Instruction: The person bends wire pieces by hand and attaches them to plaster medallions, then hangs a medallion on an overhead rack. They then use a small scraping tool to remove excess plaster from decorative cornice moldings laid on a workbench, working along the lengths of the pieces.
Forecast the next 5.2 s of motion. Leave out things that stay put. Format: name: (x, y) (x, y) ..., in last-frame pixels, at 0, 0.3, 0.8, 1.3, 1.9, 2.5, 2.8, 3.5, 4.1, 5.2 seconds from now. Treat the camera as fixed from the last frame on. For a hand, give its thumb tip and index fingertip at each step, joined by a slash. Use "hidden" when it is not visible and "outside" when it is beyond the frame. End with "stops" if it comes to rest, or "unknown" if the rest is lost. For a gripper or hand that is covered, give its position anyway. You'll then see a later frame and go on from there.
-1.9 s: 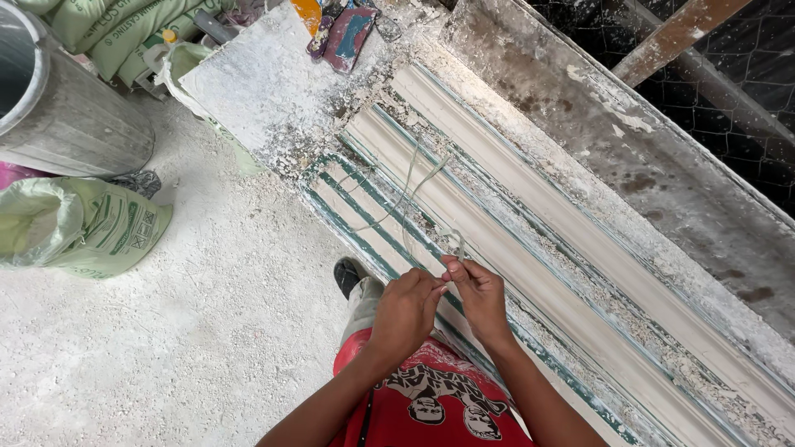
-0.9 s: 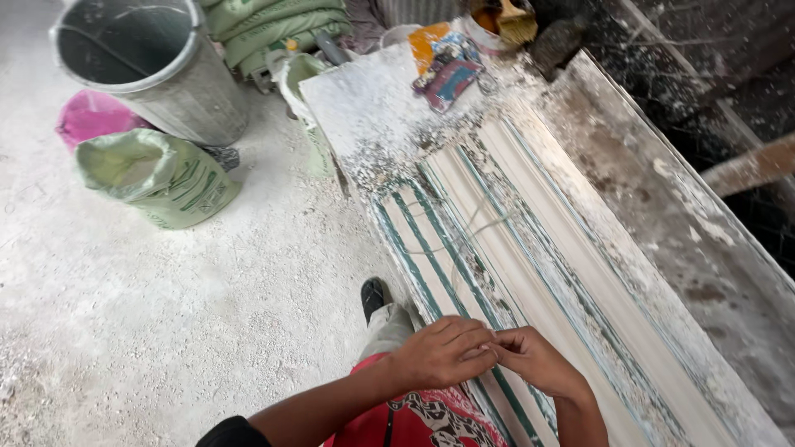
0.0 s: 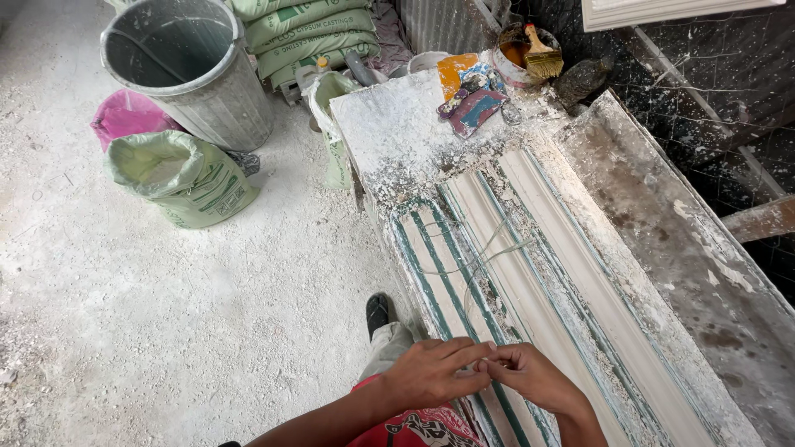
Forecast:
thin pale green wire piece: (482, 364) (482, 344) (491, 335) (486, 328) (475, 327) (486, 325) (486, 328) (474, 335) (464, 336) (487, 341)
left hand: (469, 381)/(479, 376) (477, 344)/(477, 346) (483, 325)/(480, 322) (482, 332)/(487, 327) (466, 323)/(472, 324) (484, 329)/(484, 331) (484, 333)/(486, 327) (460, 330)/(459, 343) (445, 316)/(459, 318) (466, 360)/(478, 374)
right hand: (485, 365)/(478, 371) (488, 346)/(489, 340) (493, 336)/(504, 330) (490, 329)/(494, 324) (475, 334)/(474, 318) (493, 332)/(492, 323) (494, 333)/(492, 326) (489, 331)/(480, 339) (501, 324)/(488, 319) (503, 312)/(503, 318)

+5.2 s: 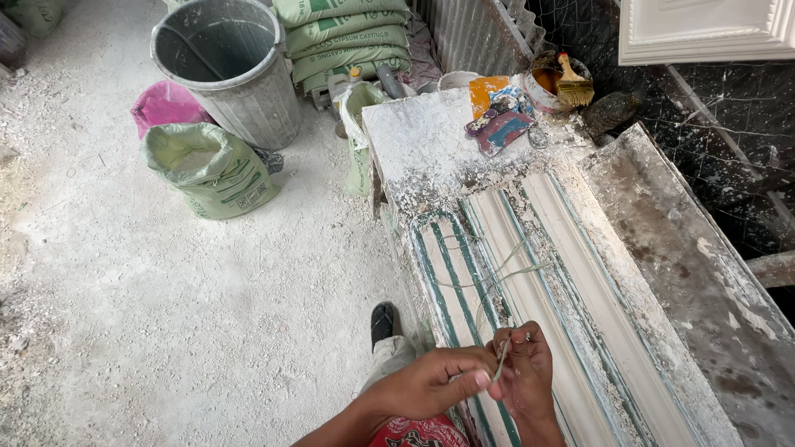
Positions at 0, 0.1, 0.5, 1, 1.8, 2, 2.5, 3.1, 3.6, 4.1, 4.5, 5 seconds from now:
thin pale green wire piece: (501, 360) (498, 358) (455, 337) (491, 363) (476, 342) (507, 362) (462, 248) (478, 251) stops
thin pale green wire piece: (497, 282) (497, 282) (497, 282) (497, 282) (497, 282) (497, 282) (497, 282) (498, 292) (562, 372) (527, 378) (523, 377) (532, 370)
left hand: (481, 375)/(492, 391) (488, 385)/(487, 387) (452, 303)/(442, 306) (474, 381)/(480, 387) (459, 318)/(455, 309) (474, 358)/(475, 360) (454, 244)/(447, 241) (491, 300)/(485, 298) (502, 384)/(506, 377) (496, 374)/(513, 379) (503, 374)/(508, 381) (513, 372)/(511, 368)
right hand: (518, 334)/(517, 339) (517, 335)/(516, 340) (472, 358)/(479, 363) (513, 342)/(512, 346) (498, 366)/(499, 369) (537, 366)/(534, 368) (539, 374)/(530, 362) (535, 383)/(524, 373) (578, 365)/(564, 352) (542, 359)/(525, 361) (536, 360)/(511, 354) (527, 360)/(504, 361)

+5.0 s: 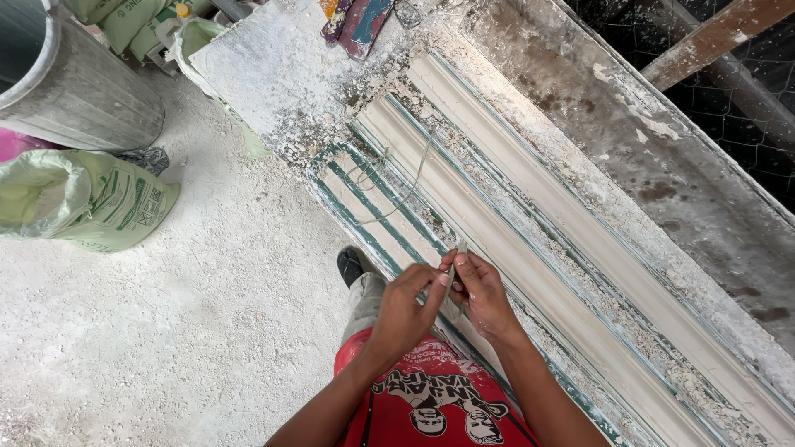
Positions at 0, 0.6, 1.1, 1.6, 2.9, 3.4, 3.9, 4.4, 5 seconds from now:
thin pale green wire piece: (452, 273) (440, 284) (474, 260) (462, 263) (446, 293) (453, 291) (446, 278) (437, 284) (445, 283)
left hand: (445, 277)/(444, 273) (407, 279)/(414, 272) (434, 285)/(432, 285) (450, 312)/(452, 302) (442, 288)/(445, 290) (444, 282)/(445, 281) (439, 285)/(447, 274) (433, 288)/(443, 287) (442, 286)/(444, 285)
right hand: (461, 256)/(442, 265) (477, 273)/(462, 260) (448, 277)/(433, 271) (452, 287)/(442, 292) (452, 291)/(454, 287) (454, 289)/(465, 282) (451, 281)/(453, 277) (443, 283)/(439, 276) (447, 289)/(449, 282)

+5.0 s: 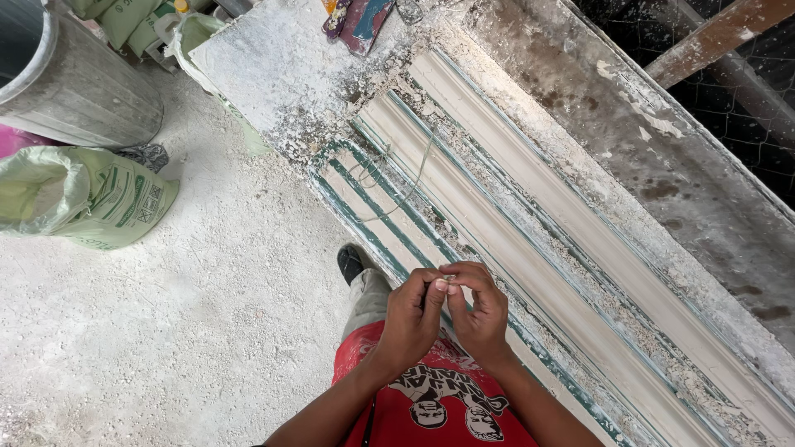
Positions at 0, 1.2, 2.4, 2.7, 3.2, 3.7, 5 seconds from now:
thin pale green wire piece: (447, 281) (473, 279) (467, 282) (448, 285) (486, 306) (433, 270) (419, 232)
left hand: (444, 283)/(446, 282) (457, 289)/(464, 284) (447, 314)/(466, 316) (436, 269)/(446, 263) (464, 337)/(477, 339) (425, 238)/(413, 231) (386, 234)/(403, 240)
right hand: (449, 286)/(451, 280) (459, 286)/(455, 267) (492, 264)/(484, 266) (470, 304)/(477, 304) (501, 278)/(500, 280) (452, 312)/(463, 314) (450, 246)/(449, 252)

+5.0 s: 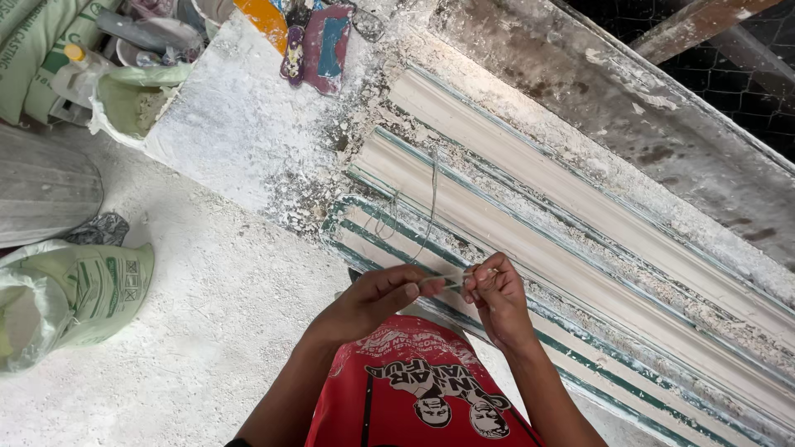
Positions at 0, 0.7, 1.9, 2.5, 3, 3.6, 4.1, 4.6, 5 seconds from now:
thin pale green wire piece: (452, 279) (427, 273) (383, 221) stops
thin pale green wire piece: (430, 223) (430, 223) (445, 236) (448, 275) (453, 251) (455, 246) (436, 274) (470, 257) (466, 244)
left hand: (421, 292)/(437, 290) (409, 248)/(406, 238) (424, 268)/(436, 247) (430, 272)/(439, 268) (445, 257)/(452, 265) (444, 266)/(446, 264) (410, 278)/(435, 268) (412, 256)/(417, 254) (432, 269)/(431, 270)
right hand: (478, 274)/(477, 278) (453, 293)/(457, 292) (442, 230)/(435, 231) (482, 221)/(465, 227) (470, 233)/(443, 234) (460, 242)/(440, 251) (434, 279)/(428, 289) (483, 252)/(468, 239) (446, 259)/(428, 251)

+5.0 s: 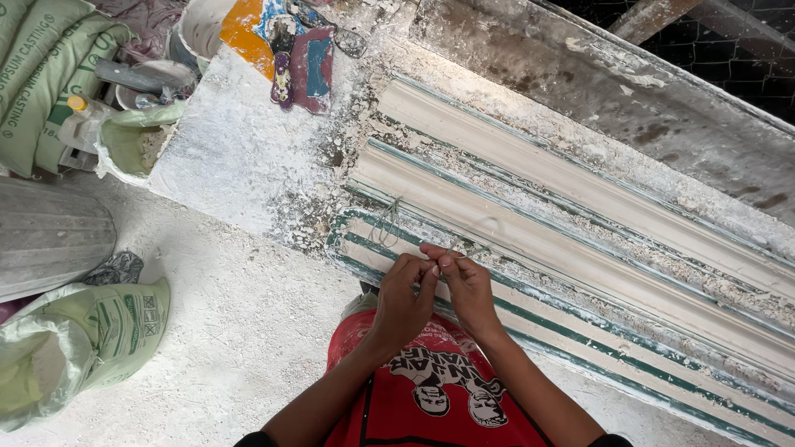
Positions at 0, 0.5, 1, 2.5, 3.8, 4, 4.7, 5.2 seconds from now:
thin pale green wire piece: (462, 242) (448, 245) (454, 304) (445, 278) (439, 273) (439, 275) (452, 275) (459, 276)
left hand: (433, 271)/(432, 272) (444, 292)/(446, 281) (456, 320)/(458, 318) (440, 285)/(444, 278) (436, 281)/(436, 281) (437, 281)/(437, 280) (449, 290)/(445, 273) (448, 284)/(452, 287)
right hand: (446, 259)/(428, 254) (446, 267)/(435, 272) (457, 311)/(455, 320) (447, 280)/(452, 277) (446, 271)/(442, 270) (446, 272)/(443, 273) (470, 264)/(466, 264) (450, 279)/(442, 270)

